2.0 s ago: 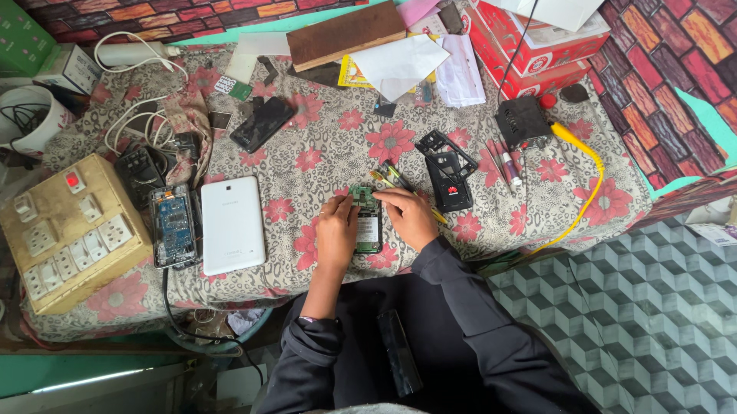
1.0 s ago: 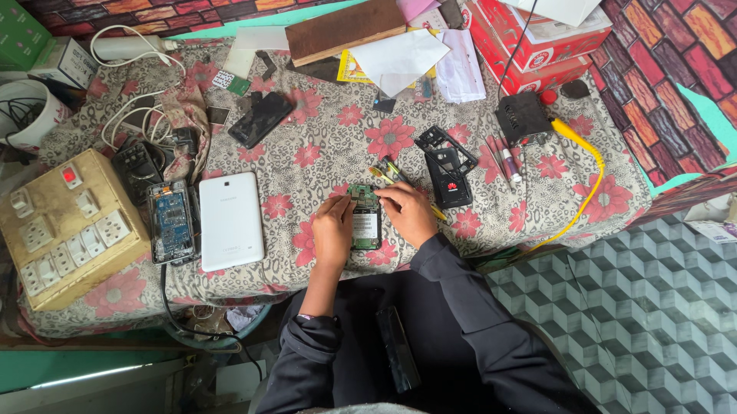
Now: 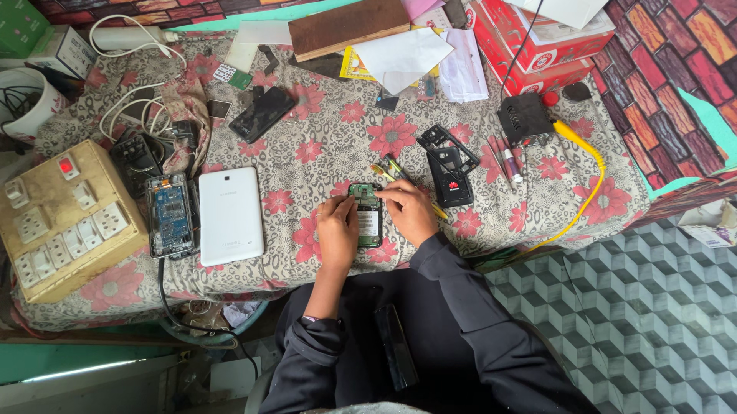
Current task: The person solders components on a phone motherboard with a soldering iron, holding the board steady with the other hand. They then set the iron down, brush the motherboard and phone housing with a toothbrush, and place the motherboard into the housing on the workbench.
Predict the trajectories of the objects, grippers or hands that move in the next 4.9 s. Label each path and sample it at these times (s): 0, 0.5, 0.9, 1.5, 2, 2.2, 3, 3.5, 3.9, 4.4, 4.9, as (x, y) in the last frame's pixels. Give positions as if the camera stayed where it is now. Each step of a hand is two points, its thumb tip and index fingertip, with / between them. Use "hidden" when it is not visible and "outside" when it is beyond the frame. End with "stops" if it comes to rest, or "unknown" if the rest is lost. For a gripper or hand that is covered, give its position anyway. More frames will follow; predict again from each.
black phone midframe with cutouts: (448, 149) (448, 149) (448, 149) (448, 149) (448, 149) (448, 149) (448, 149) (448, 149) (447, 150) (456, 144) (472, 138)
left hand: (354, 206)/(351, 196) (355, 207)/(354, 196) (346, 214)/(353, 196) (356, 244)/(357, 197) (360, 233)/(356, 187) (359, 232)/(354, 191) (373, 240)/(350, 212) (381, 252)/(350, 212) stops
right hand: (386, 198)/(377, 193) (387, 200)/(377, 193) (390, 201)/(377, 195) (391, 202)/(378, 198) (389, 202)/(374, 189) (384, 203)/(371, 191) (382, 208)/(369, 198) (384, 211)/(369, 199) (438, 174)/(435, 165) (457, 158)/(458, 151) (482, 158)/(482, 149)

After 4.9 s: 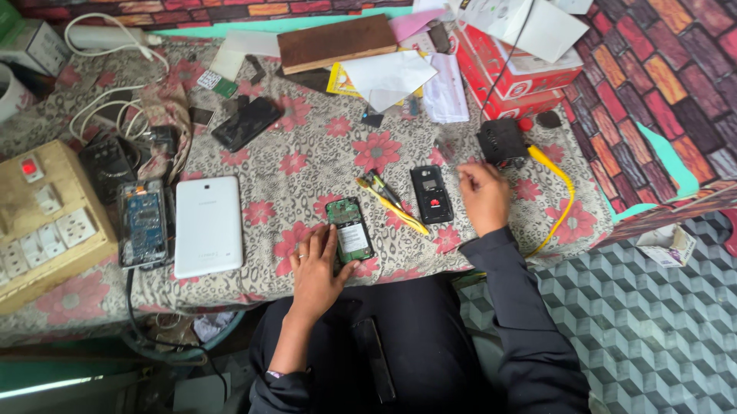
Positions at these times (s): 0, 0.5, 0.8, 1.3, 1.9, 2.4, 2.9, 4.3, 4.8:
black phone midframe with cutouts: (453, 158) (360, 222) (352, 226) (433, 153) (447, 170) (453, 173) stops
left hand: (358, 265)/(331, 227) (362, 264)/(330, 224) (364, 264)/(328, 222) (361, 264)/(339, 230) (360, 265)/(338, 231) (362, 265)/(340, 231) (364, 264)/(342, 230) (370, 263)/(347, 229) (370, 261)/(348, 229)
right hand: (461, 176)/(461, 168) (386, 228)/(379, 212) (375, 232)/(368, 217) (444, 181)/(445, 166) (432, 185)/(437, 183) (431, 187)/(438, 183) (422, 175)/(425, 173) (363, 202)/(358, 199) (363, 202)/(359, 202)

